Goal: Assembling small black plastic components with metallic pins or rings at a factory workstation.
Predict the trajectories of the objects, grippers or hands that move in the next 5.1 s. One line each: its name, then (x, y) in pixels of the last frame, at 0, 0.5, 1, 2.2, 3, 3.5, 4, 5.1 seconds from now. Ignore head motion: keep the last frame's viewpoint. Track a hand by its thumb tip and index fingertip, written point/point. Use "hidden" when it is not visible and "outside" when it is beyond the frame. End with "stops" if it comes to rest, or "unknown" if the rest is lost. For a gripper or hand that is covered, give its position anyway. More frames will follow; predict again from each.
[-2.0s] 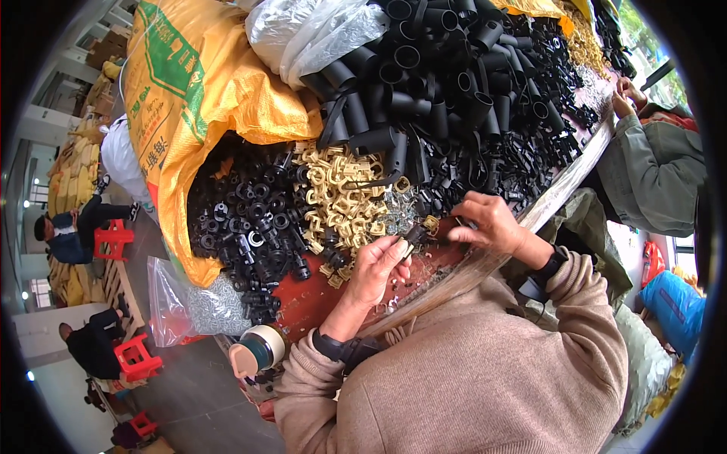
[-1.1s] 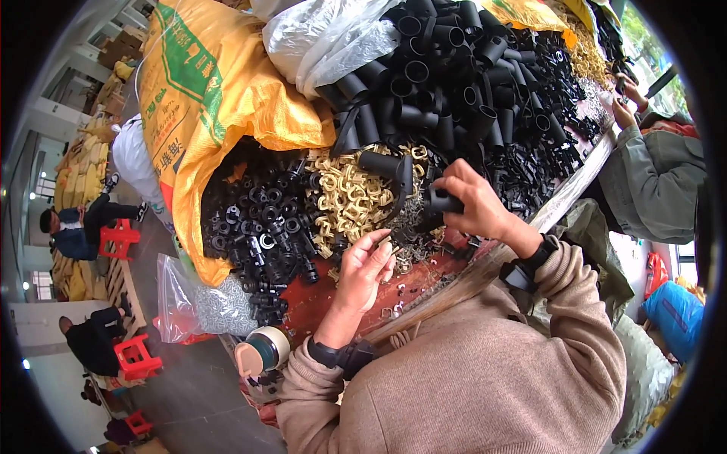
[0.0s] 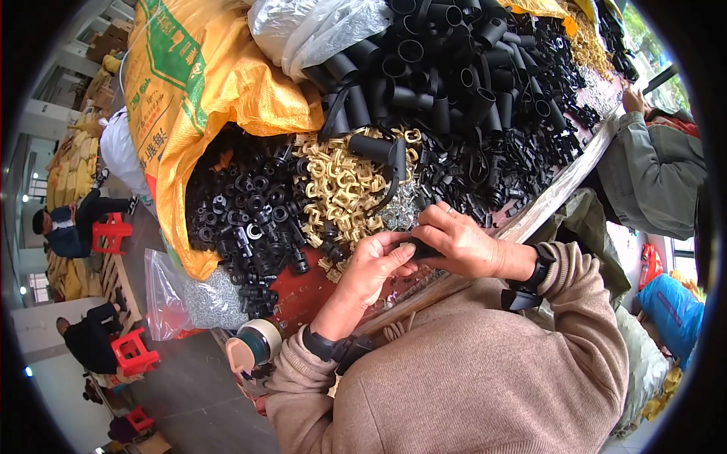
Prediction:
black plastic tube with lever: (423, 249) (446, 264) (557, 223) hidden hidden hidden hidden hidden
small black plastic cylinder component: hidden hidden hidden (330, 260) (333, 240) (383, 259) (371, 248) (397, 246)
left hand: (410, 246)/(414, 238) (422, 250)/(413, 222) (348, 255)/(331, 233) (331, 266)/(322, 246) (329, 242)/(332, 226) (400, 253)/(394, 246) (396, 246)/(393, 245) (417, 245)/(417, 249)
right hand: (427, 264)/(416, 233) (452, 301)/(403, 253) (539, 227)/(548, 208) (441, 226)/(440, 218) (432, 233)/(428, 228) (407, 247)/(395, 229) (410, 249)/(403, 238) (431, 253)/(433, 247)

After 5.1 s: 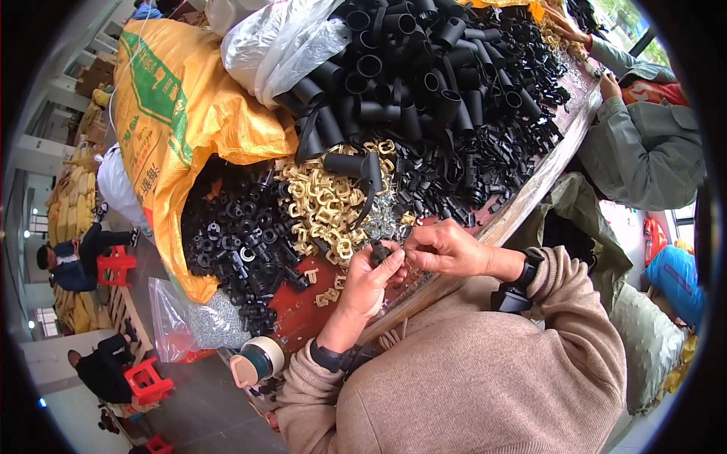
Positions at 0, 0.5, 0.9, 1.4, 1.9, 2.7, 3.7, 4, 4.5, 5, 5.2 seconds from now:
small black plastic cylinder component: (381, 254) (392, 241) (406, 239) (412, 250) (442, 249) (429, 205) (390, 269) (385, 267) (380, 253) (390, 254) (395, 252)
left hand: (400, 252)/(401, 255) (396, 242)/(407, 235) (395, 244)/(409, 234) (408, 253)/(420, 246) (433, 255)/(443, 251) (421, 210)/(431, 202) (379, 272)/(390, 263) (376, 268)/(385, 259) (370, 257)/(379, 246) (380, 258)/(391, 247) (382, 258)/(394, 245)
right hand: (413, 258)/(415, 252) (418, 252)/(419, 242) (417, 255)/(419, 246) (423, 261)/(424, 253) (471, 234)/(481, 218) (454, 191)/(453, 177) (422, 250)/(421, 242) (422, 234)/(418, 228) (413, 243)/(409, 237) (410, 248)/(411, 243) (408, 251)/(412, 248)

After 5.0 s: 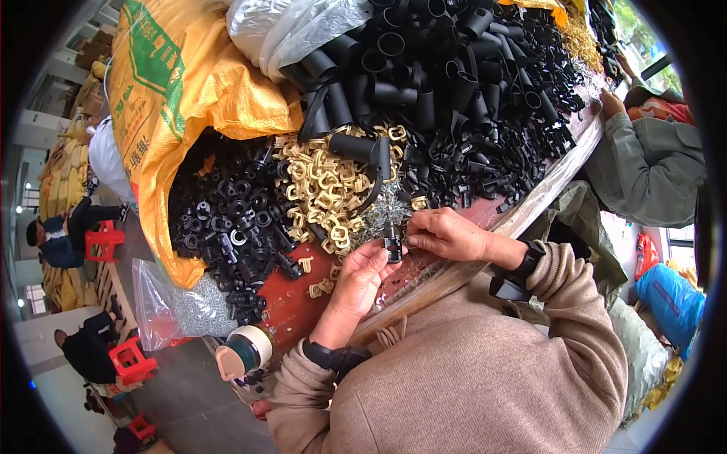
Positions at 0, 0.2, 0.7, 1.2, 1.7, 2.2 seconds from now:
small black plastic cylinder component: (393, 246) (398, 244) (401, 242) (416, 239) stops
left hand: (382, 250)/(394, 239) (385, 250)/(398, 237) (390, 247)/(404, 237) (406, 246)/(416, 234) (411, 248)/(422, 236) (413, 251)/(422, 243)
right hand: (414, 241)/(416, 236) (412, 245)/(416, 241) (419, 245)/(421, 242) (427, 242)/(434, 242) (433, 248)/(438, 241) (430, 251)/(437, 244)

